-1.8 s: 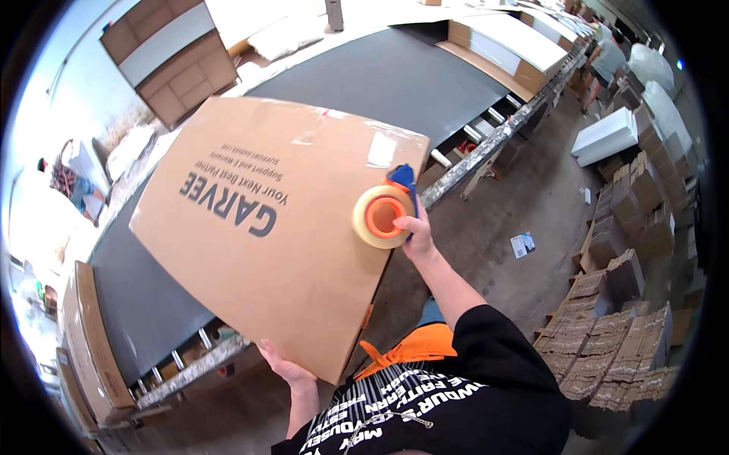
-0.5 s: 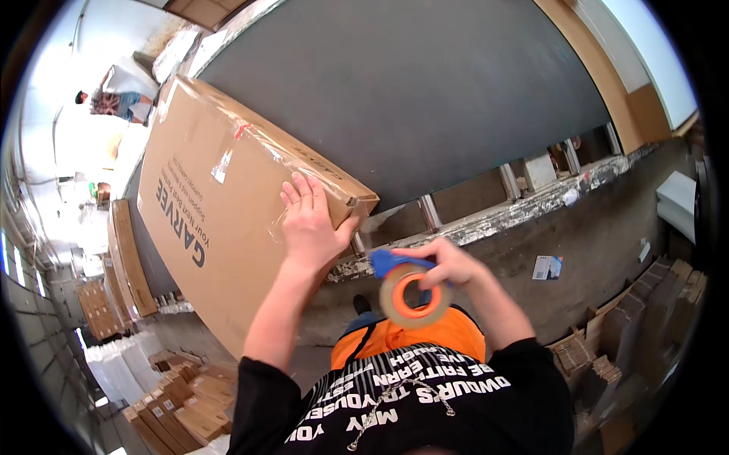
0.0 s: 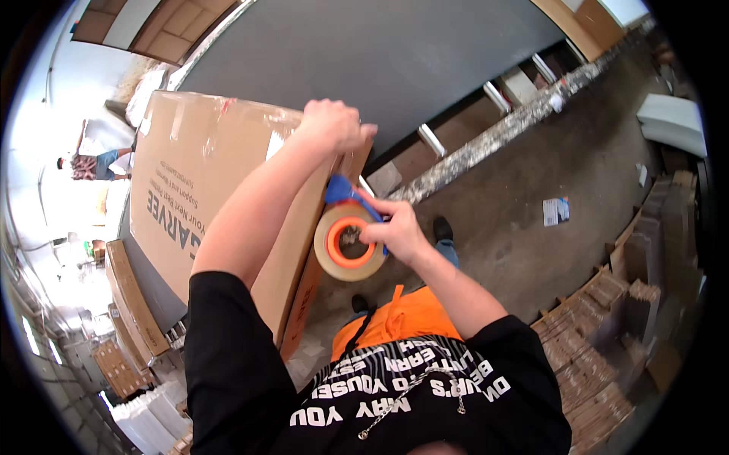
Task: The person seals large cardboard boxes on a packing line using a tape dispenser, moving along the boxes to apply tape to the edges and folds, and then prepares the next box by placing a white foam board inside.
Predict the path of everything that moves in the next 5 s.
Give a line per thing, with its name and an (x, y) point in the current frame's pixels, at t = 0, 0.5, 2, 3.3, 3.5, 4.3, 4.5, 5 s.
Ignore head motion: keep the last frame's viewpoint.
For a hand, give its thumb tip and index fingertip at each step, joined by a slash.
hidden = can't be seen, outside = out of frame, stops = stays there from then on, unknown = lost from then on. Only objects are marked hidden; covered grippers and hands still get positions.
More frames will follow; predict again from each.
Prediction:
blue and orange tape dispenser: (350, 233) (305, 365) (303, 345) (393, 357) (411, 327) (384, 281) (360, 270) (357, 312)
large Garvee cardboard box: (228, 199) (222, 259) (220, 315) (213, 244) (210, 241) (216, 251) (214, 249) (215, 261)
left hand: (374, 133)/(343, 136) (303, 307)/(303, 293) (276, 365)/(276, 348) (302, 289)/(305, 262) (334, 176)/(328, 152) (317, 309)/(310, 295) (295, 281)/(278, 256) (291, 283)/(286, 263)
right hand: (363, 234)/(356, 194) (311, 368)/(312, 337) (314, 351)/(314, 326) (391, 368)/(399, 353) (415, 344)/(418, 322) (398, 287)/(387, 249) (370, 269)/(352, 235) (362, 308)/(335, 298)

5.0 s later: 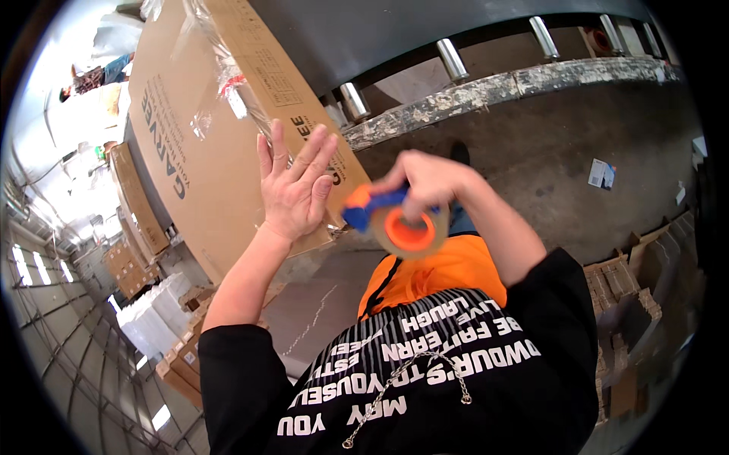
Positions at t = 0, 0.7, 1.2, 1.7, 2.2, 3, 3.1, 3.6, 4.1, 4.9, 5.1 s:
blue and orange tape dispenser: (402, 223) (382, 272) (381, 216) (323, 290) (440, 258) (285, 243) (280, 241) (225, 173) (560, 256) (659, 252) (680, 224)
large Garvee cardboard box: (216, 136) (213, 142) (206, 147) (208, 148) (196, 171) (187, 158) (183, 163) (180, 129) (170, 129) hidden hidden
left hand: (323, 172)/(320, 143) (309, 155)/(296, 138) (305, 157)/(296, 128) (301, 155)/(303, 165) (337, 215)/(315, 178) (239, 234)/(235, 232) (243, 238)/(243, 237) (216, 179)/(211, 186) (230, 183)/(236, 176) unknown
right hand: (412, 219)/(374, 199) (391, 272)/(368, 243) (399, 212)/(363, 189) (339, 289)/(320, 274) (453, 262)/(456, 216) (303, 251)/(301, 188) (299, 254)/(300, 190) (246, 170)/(243, 125) (561, 266)/(574, 238) (652, 260)/(656, 252) (675, 234)/(676, 228)

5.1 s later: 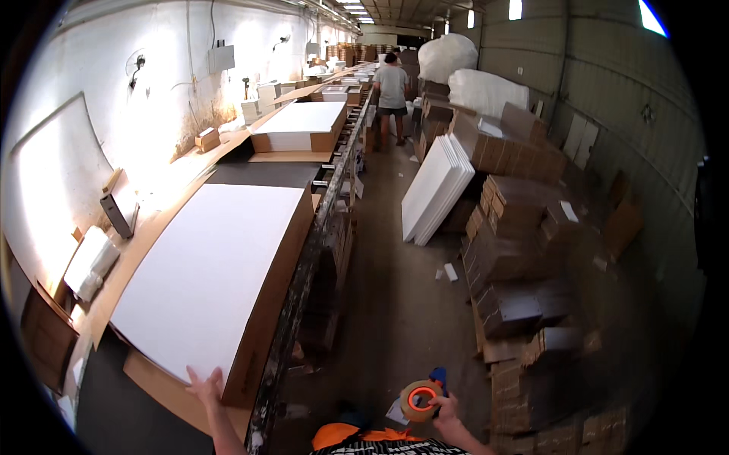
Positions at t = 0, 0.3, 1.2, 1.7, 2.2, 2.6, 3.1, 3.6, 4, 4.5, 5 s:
blue and orange tape dispenser: (423, 397) (379, 310) (299, 194) (269, 188) stops
large Garvee cardboard box: (216, 284) (216, 284) (216, 284) (216, 284) (216, 284) (216, 284) (216, 284) (216, 284) (216, 284) (216, 284) (197, 315)
white foam board: (211, 273) (211, 273) (219, 271) (209, 293) (199, 305) (200, 317) (189, 310) (193, 301) (206, 301) (210, 314) (210, 314)
left hand: (215, 370)/(185, 365) (229, 402)/(194, 395) (281, 370)/(244, 356) (284, 345)/(249, 335) (270, 338)/(244, 329) (263, 325)/(245, 321) (244, 330)/(223, 329) (223, 390)/(193, 401) (228, 411)/(197, 420) (288, 314)/(259, 314) (293, 314)/(264, 314)
right hand: (433, 401)/(434, 388) (396, 324)/(391, 309) (302, 199)/(303, 200) (301, 221)/(284, 215) (295, 232)/(276, 222) (285, 246)/(269, 235) (266, 305)/(243, 294) (257, 341)/(233, 330) (287, 242)/(276, 221) (218, 193)/(220, 180) (198, 183)/(199, 185)

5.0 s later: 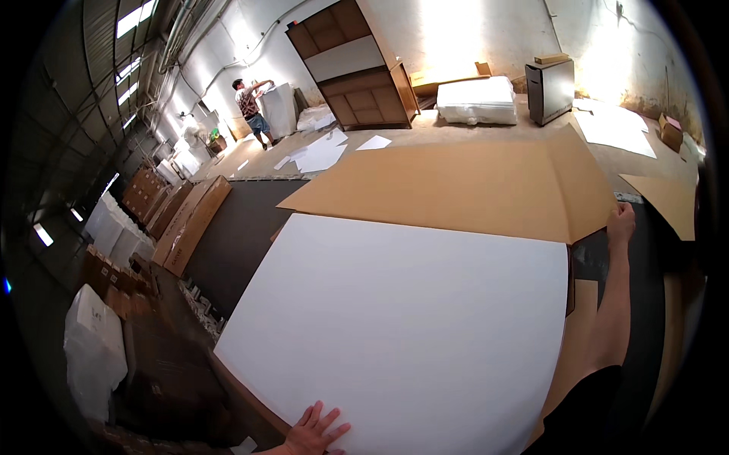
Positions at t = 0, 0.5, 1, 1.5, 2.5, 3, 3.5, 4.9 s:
blue and orange tape dispenser: (546, 454) (546, 454) (546, 454) (546, 454) (546, 454) (546, 454) (546, 454) (436, 444)
large Garvee cardboard box: (410, 307) (422, 290) (427, 307) (430, 302) (452, 338) (440, 332) (397, 295) (397, 295)
left hand: (342, 451)/(346, 423) (349, 433)/(354, 406) outside/(327, 434) (344, 427)/(367, 397) (480, 211)/(470, 206) (462, 250)/(460, 228) (347, 437)/(380, 420) (366, 436)/(391, 415)
right hand: (611, 203)/(610, 206) (583, 329)/(586, 329) (399, 454)/(421, 428) (406, 443)/(415, 436) outside/(389, 454) outside/(374, 453) outside (405, 450)/(426, 438)

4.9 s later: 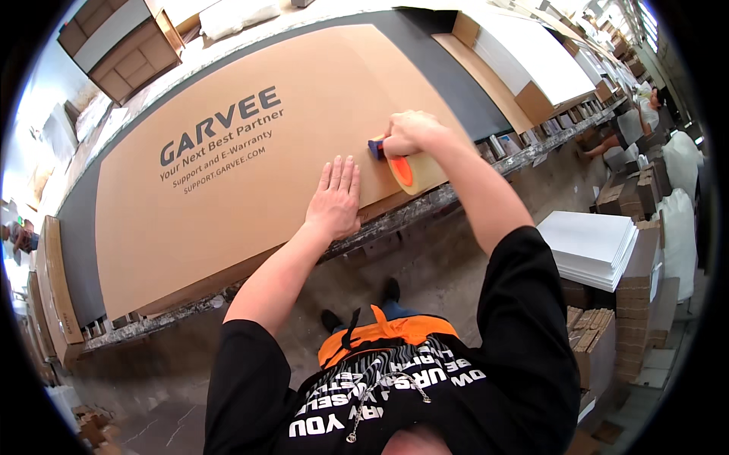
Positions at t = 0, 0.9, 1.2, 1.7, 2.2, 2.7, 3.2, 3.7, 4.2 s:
blue and orange tape dispenser: (401, 166) (392, 228) (411, 281) (305, 213) (256, 206) (287, 305) (264, 359) (125, 259) (178, 351)
left hand: (354, 214)/(352, 168) (339, 221)/(337, 170) (266, 264)/(249, 211) (259, 262)/(251, 219) (244, 271)/(222, 224) (241, 283)/(220, 236) (182, 302)/(163, 264) (169, 307)/(153, 284) (164, 306)/(152, 285)
right hand: (395, 149)/(393, 143) (387, 243)/(390, 228) (412, 281)/(409, 254) (320, 213)/(311, 168) (242, 205)/(251, 181) (280, 285)/(287, 266) (278, 341)/(287, 328) (124, 275)/(124, 250) (176, 342)/(186, 333)

